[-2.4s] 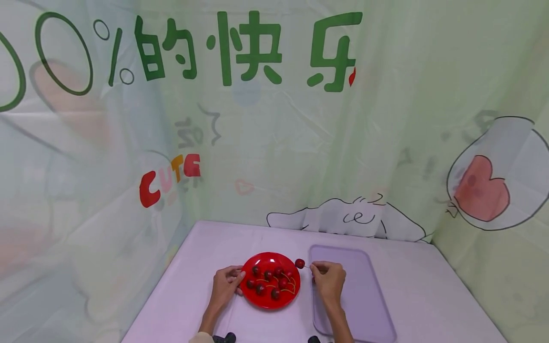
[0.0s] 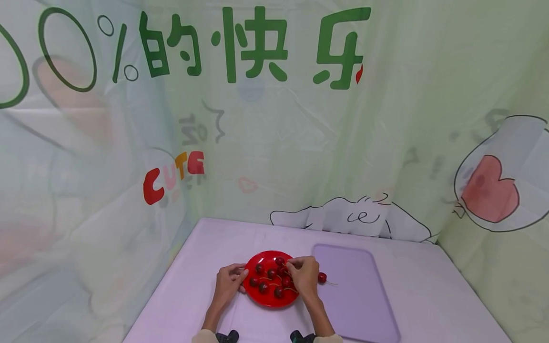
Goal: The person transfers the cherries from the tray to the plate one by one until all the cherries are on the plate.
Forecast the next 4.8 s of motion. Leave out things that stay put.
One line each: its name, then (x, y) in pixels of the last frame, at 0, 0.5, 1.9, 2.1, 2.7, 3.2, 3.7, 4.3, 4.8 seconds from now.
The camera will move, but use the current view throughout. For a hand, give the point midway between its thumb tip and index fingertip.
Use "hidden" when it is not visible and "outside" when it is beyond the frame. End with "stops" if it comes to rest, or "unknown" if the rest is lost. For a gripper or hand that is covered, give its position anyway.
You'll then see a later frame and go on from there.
right hand: (301, 261) (296, 261) (294, 264) (299, 264) (318, 267) (332, 267) (350, 268) (355, 278) (352, 281)

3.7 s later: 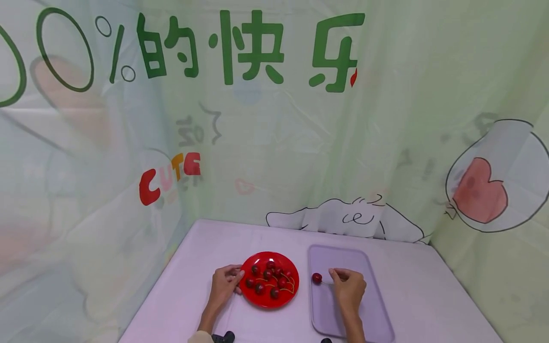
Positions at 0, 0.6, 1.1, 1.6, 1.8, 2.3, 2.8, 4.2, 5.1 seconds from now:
dark red cherry: (317, 278) (317, 278) (317, 278) (317, 278) (317, 279) (317, 278) (318, 278) (300, 267) (282, 259)
right hand: (345, 268) (350, 278) (347, 281) (348, 283) (348, 282) (348, 280) (348, 279) (330, 266) (311, 257)

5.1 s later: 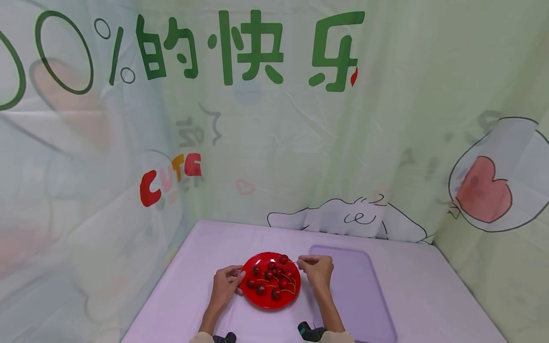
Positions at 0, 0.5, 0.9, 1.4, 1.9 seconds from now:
dark red cherry: (283, 259) (275, 262) (267, 263) (264, 265) (262, 265)
right hand: (312, 258) (303, 260) (294, 259) (287, 260) (285, 261)

